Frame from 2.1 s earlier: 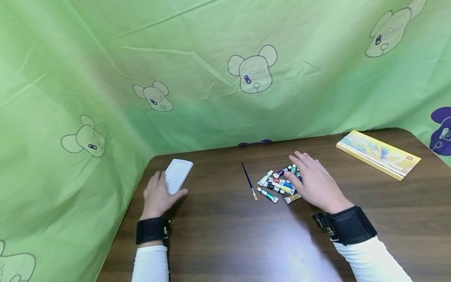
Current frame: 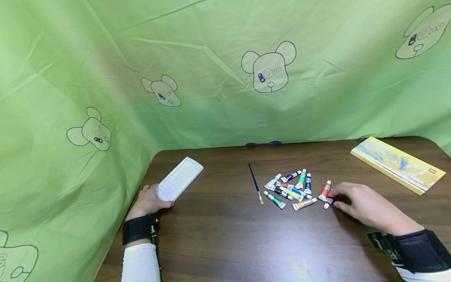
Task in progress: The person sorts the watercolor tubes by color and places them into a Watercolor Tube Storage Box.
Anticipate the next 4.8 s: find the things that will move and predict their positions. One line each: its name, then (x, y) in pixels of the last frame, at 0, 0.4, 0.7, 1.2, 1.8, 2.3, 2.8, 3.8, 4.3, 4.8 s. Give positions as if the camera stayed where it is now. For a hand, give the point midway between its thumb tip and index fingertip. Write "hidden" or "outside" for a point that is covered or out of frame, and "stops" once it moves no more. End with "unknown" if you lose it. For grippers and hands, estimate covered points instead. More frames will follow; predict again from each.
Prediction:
white plastic paint tube tray: (180, 179) (181, 181) (182, 184) (184, 186) (185, 189) (193, 199) (208, 211) (241, 225) (264, 228) (278, 232)
crimson paint tube: (329, 201) (327, 198) (327, 199) (330, 203) (330, 202) (330, 202) (330, 201) (334, 204) stops
left hand: (169, 198) (169, 199) (169, 201) (169, 202) (169, 202) (176, 211) (188, 220) (218, 231) (239, 233) (252, 235)
right hand: (338, 202) (336, 203) (337, 203) (338, 205) (336, 204) (336, 204) (336, 204) (341, 208) (342, 210) (345, 211)

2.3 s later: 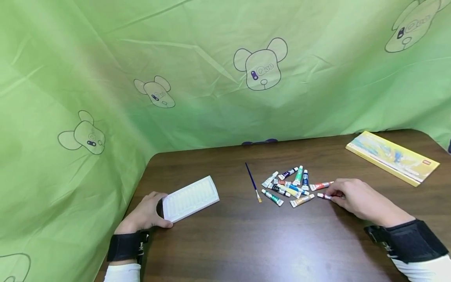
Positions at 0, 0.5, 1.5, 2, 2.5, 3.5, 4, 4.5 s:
white plastic paint tube tray: (190, 200) (206, 211) (239, 224) (262, 226) (277, 230) (283, 232) stops
crimson paint tube: (328, 197) (327, 197) (332, 200) (334, 202) (334, 202) (315, 223) (312, 225) (312, 229)
left hand: (173, 213) (186, 222) (217, 232) (238, 232) (251, 234) (256, 237) stops
right hand: (333, 199) (333, 199) (339, 203) (340, 205) (343, 205) (319, 225) (312, 226) (312, 229)

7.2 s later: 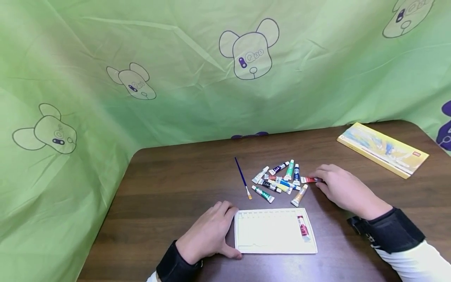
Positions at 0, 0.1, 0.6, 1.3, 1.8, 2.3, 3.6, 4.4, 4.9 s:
orange-red paint tube: (311, 180) (312, 180) (320, 183) (325, 187) (323, 187) (322, 186) (310, 208) (302, 224) (298, 228)
right hand: (318, 181) (320, 181) (323, 185) (331, 187) (331, 188) (328, 188) (314, 211) (299, 224) (305, 231)

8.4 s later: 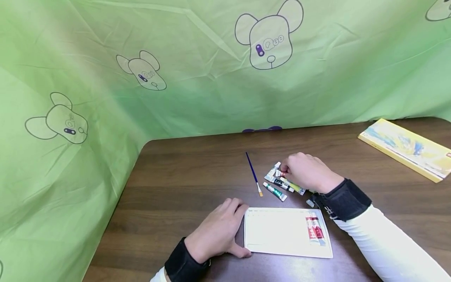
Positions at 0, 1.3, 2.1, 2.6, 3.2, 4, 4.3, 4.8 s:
reddish-brown paint tube: (284, 175) (301, 176) (291, 189) (291, 192) (305, 198) (307, 229) (306, 230) (306, 233)
right hand: (292, 177) (304, 179) (296, 190) (295, 194) (311, 202) (308, 231) stops

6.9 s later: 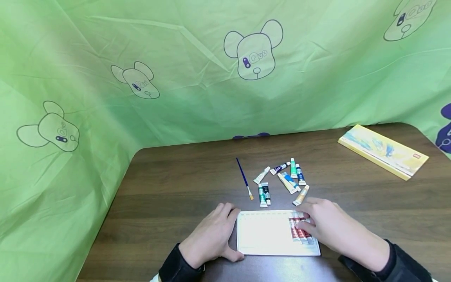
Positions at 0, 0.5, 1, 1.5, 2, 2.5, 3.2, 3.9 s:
ochre paint tube: (301, 196) (301, 196) (306, 196) (311, 190) (312, 190) (313, 189) (315, 191) (291, 217)
right hand: (302, 221) (310, 197) (311, 194) (318, 190) (320, 191) (320, 192) (321, 194) (297, 219)

